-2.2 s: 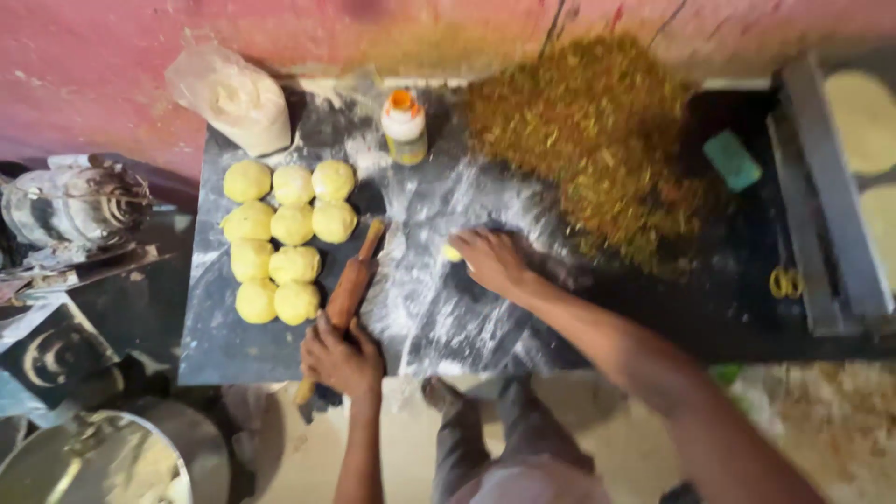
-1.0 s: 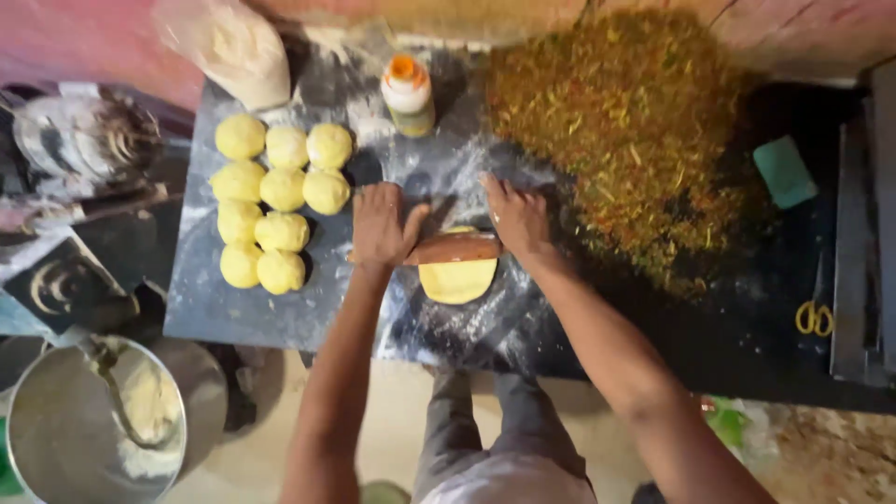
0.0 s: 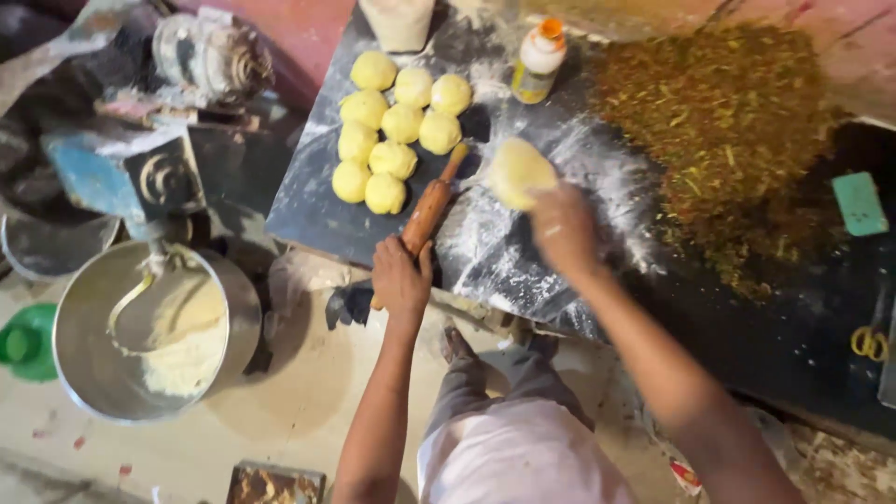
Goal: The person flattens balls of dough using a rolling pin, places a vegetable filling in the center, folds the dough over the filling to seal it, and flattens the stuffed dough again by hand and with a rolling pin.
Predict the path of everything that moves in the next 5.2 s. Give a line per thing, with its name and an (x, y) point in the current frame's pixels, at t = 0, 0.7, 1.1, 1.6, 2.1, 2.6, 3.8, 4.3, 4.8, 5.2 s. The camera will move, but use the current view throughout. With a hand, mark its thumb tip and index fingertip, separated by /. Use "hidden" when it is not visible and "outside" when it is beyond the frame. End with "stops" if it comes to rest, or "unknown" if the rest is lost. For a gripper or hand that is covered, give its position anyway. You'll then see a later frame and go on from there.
wooden rolling pin: (424, 218) (467, 214) (572, 217) (543, 246) (460, 213) (561, 209) (466, 214) (579, 210) (574, 226) (543, 179)
piece of yellow dough: (522, 175) (589, 215) (667, 173) (667, 173) (573, 224) (553, 191) (558, 226) (580, 186) stops
left hand: (428, 243)/(401, 244) (471, 244)/(443, 238) (567, 184)/(534, 170) (515, 258)/(501, 234) (463, 238)/(432, 234) (533, 220)/(506, 201) (466, 244)/(437, 236) (558, 221)/(531, 200) (555, 234)/(523, 208) (503, 154)/(479, 156)
right hand: (542, 207)/(532, 200) (554, 268)/(557, 239) (626, 174)/(625, 166) (618, 205)/(639, 184) (582, 207)/(595, 189) (607, 171)/(600, 158) (589, 201)/(599, 195) (630, 171)/(627, 166) (630, 206)/(627, 202) (583, 114)/(587, 117)

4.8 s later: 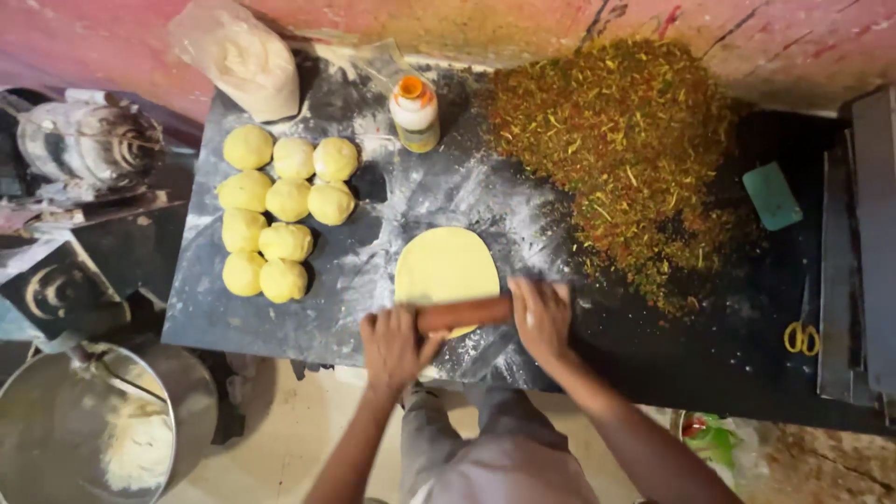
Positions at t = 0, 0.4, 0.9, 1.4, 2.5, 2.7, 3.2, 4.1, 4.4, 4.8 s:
wooden rolling pin: (462, 314) (421, 271) (458, 328) (464, 303) (318, 296) stops
piece of yellow dough: (447, 280) (447, 280) (447, 280) (447, 280) (426, 307) (441, 304) (453, 307) (457, 298) stops
left hand: (443, 329)/(408, 304) (368, 261)/(345, 266) (433, 342)/(402, 318) (436, 319)/(409, 288) (337, 349)/(318, 321) (408, 351)/(406, 322) (444, 351)/(443, 310) (400, 327)/(373, 296) (421, 305)/(400, 270) (354, 357)/(314, 329)
right hand: (513, 282)/(510, 277) (440, 202)/(447, 202) (508, 305)/(507, 298) (521, 296)/(526, 279) (436, 357)/(428, 330) (451, 342)/(454, 307) (584, 295)/(650, 252) (634, 235)/(710, 162) (631, 226)/(654, 176) (688, 208)/(710, 197)

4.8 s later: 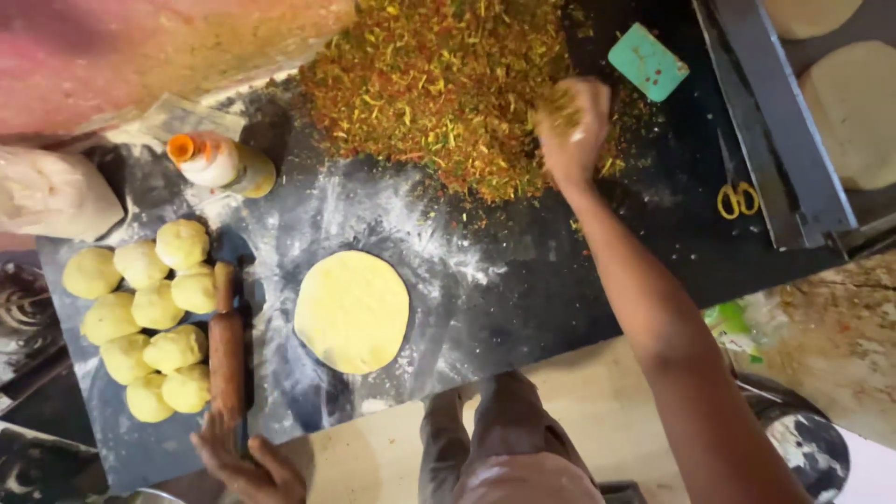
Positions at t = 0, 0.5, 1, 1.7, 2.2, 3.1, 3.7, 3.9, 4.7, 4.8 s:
piece of yellow dough: (351, 311) (351, 311) (351, 311) (351, 311) (351, 311) (356, 310) (357, 328) stops
handful of vegetable filling: (563, 111) (417, 223) (343, 315) (367, 320) (367, 320) (351, 322) (349, 341) (349, 340) (341, 338) (341, 333)
left hand: (256, 432)/(198, 429) (299, 359)/(294, 326) (272, 336)/(302, 286) (310, 281)/(307, 240) (368, 66)/(374, 20) (342, 343)/(345, 337) (315, 317)/(314, 311) (336, 307)/(332, 302) (356, 314)/(342, 307) (353, 314)/(342, 310)
right hand: (543, 106)/(557, 85) (417, 200)/(406, 187) (341, 351)/(311, 314) (427, 166)/(446, 155) (411, 133)/(436, 73) (350, 269)/(349, 261) (379, 305)/(379, 298) (366, 309)/(367, 300) (375, 303)/(335, 287) (358, 288)/(330, 273)

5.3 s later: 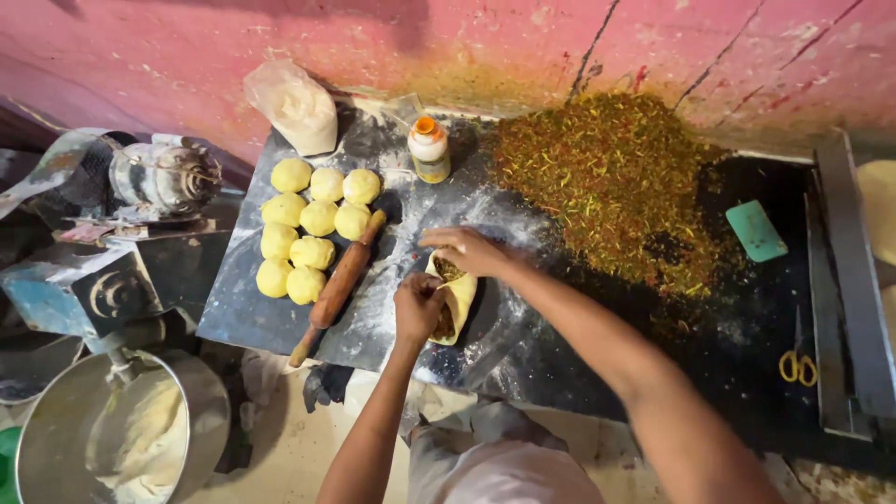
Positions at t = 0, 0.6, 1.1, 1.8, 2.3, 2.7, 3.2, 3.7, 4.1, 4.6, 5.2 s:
piece of yellow dough: (452, 295) (452, 297) (448, 297) (445, 303) (443, 303) (443, 298) (449, 306) (449, 309) (419, 321) (414, 301) (413, 317)
handful of vegetable filling: (445, 291) (444, 305) (438, 311) (435, 314) (435, 316) (440, 313) (447, 322) (447, 325) (436, 309) (422, 286) (426, 299)
left hand: (443, 287)/(436, 283) (439, 283)/(437, 275) (438, 283)/(439, 272) (436, 285)/(440, 267) (436, 285)/(438, 269) (439, 273)/(440, 270) (450, 276)/(453, 271) (438, 282)/(455, 264) (412, 336)/(387, 305) (403, 319)/(395, 290) (406, 320)/(401, 286)
right hand: (440, 258)/(426, 254) (452, 255)/(438, 254) (471, 257)/(448, 247) (469, 266)/(455, 255) (459, 277)/(449, 260) (457, 273)/(446, 267) (445, 286)/(452, 280) (455, 291)/(451, 284) (406, 321)/(399, 323) (425, 316)/(418, 292) (422, 309)/(410, 299)

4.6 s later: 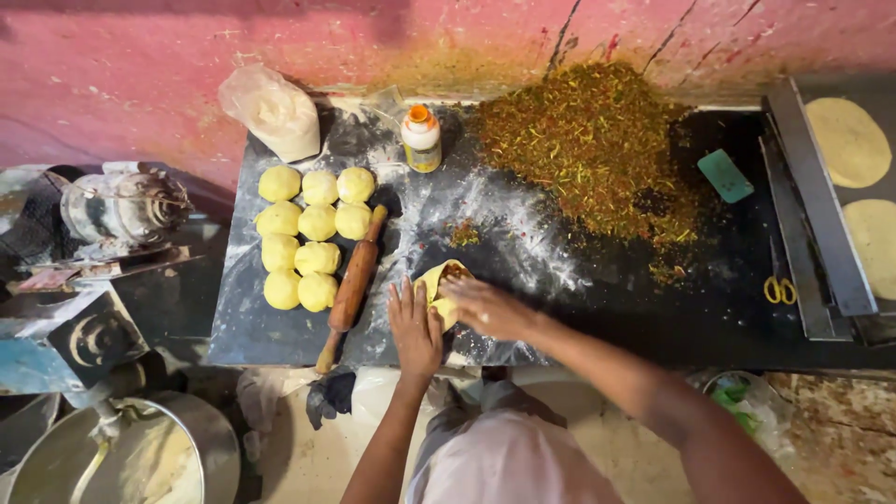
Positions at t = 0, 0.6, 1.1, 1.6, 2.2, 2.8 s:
piece of yellow dough: (441, 291) (442, 307) stops
handful of vegetable filling: (452, 274) (457, 285) (461, 293) (464, 298) (455, 296) hidden
left hand: (432, 310)/(419, 283) (435, 311)/(425, 278) (442, 310)/(439, 282) (438, 311)/(445, 287) (437, 309)/(441, 282) (435, 306)/(439, 280)
right hand: (454, 304)/(443, 282) (448, 298)/(435, 290) (465, 286)/(458, 280) (478, 297)/(471, 282) (470, 297)/(468, 283) (448, 302)/(447, 288)

